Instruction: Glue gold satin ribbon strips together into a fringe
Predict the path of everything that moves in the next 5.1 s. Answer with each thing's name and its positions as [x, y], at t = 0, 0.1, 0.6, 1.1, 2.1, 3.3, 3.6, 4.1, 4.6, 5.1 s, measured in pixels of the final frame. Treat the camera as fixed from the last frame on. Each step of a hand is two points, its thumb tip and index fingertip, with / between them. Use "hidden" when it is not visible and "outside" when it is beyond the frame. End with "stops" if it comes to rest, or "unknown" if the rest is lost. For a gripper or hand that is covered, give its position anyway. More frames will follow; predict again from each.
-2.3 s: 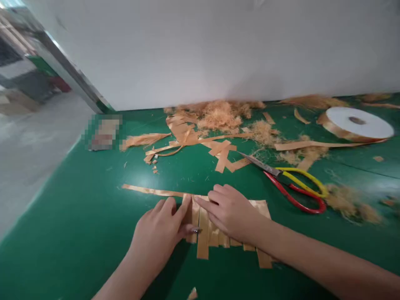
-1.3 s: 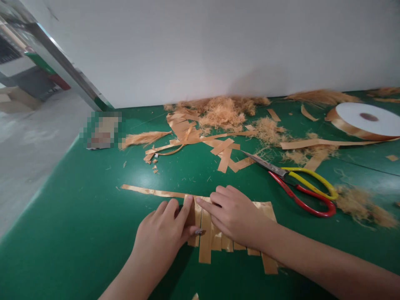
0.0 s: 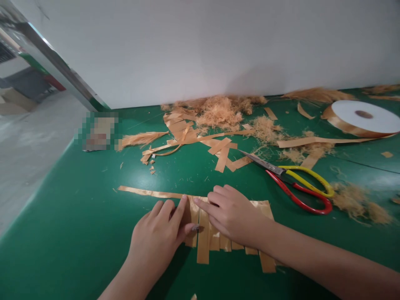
short gold satin ribbon strip: [187, 216] [187, 216] [187, 215] [187, 216] [187, 216] [188, 216] [187, 217] [183, 212] [176, 207] [172, 204]
left hand: [191, 220]/[186, 198] [191, 220]/[185, 198] [191, 220]/[186, 198] [192, 219]/[187, 197] [194, 221]/[186, 198] [195, 222]/[189, 198] [193, 221]/[188, 199] [185, 218]/[185, 200] [179, 215]/[180, 202] [178, 213]/[176, 201]

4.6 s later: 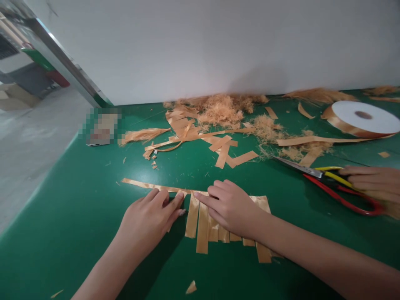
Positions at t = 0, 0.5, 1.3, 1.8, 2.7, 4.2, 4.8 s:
short gold satin ribbon strip: [177, 200] [173, 197] [170, 200] [156, 201] [187, 210] [189, 208] [190, 208]
left hand: [179, 207]/[181, 196] [179, 205]/[177, 194] [167, 201]/[165, 206] [160, 194]/[159, 200] [185, 209]/[183, 197] [190, 211]/[190, 191] [193, 211]/[190, 191]

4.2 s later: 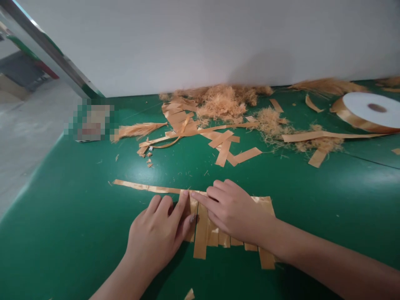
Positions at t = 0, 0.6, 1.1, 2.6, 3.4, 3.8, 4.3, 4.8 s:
short gold satin ribbon strip: [186, 211] [188, 211] [187, 212] [187, 210] [186, 214] [185, 215] [182, 217] [182, 246]
short gold satin ribbon strip: [248, 155] [248, 155] [248, 155] [248, 155] [248, 155] [248, 155] [246, 157] [229, 193]
left hand: [188, 214]/[187, 192] [190, 214]/[188, 192] [190, 212]/[188, 192] [185, 210]/[183, 193] [188, 213]/[187, 195] [189, 216]/[188, 196] [186, 225]/[187, 228] [207, 219]/[198, 218]
right hand: [208, 205]/[193, 193] [207, 205]/[194, 194] [207, 205]/[193, 194] [207, 204]/[192, 193] [205, 206]/[192, 194] [204, 206]/[189, 194] [249, 157]/[248, 151] [240, 200]/[243, 193]

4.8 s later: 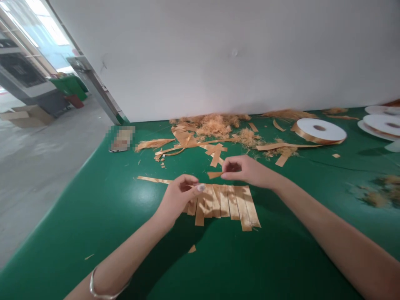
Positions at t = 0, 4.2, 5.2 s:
short gold satin ribbon strip: [217, 174] [203, 197] [200, 208]
white glue bottle with yellow label: hidden [372, 117] [363, 146]
left hand: [203, 186]/[198, 190] [202, 183]/[194, 188] [200, 192]/[192, 198]
right hand: [222, 176]/[226, 176] [339, 129]/[346, 130] unknown

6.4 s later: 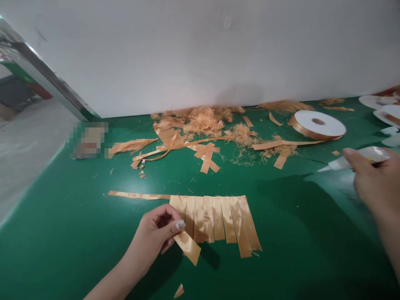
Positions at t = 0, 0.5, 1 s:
right hand: [343, 153]/[358, 164] [340, 154]/[352, 162] [339, 153]/[345, 162]

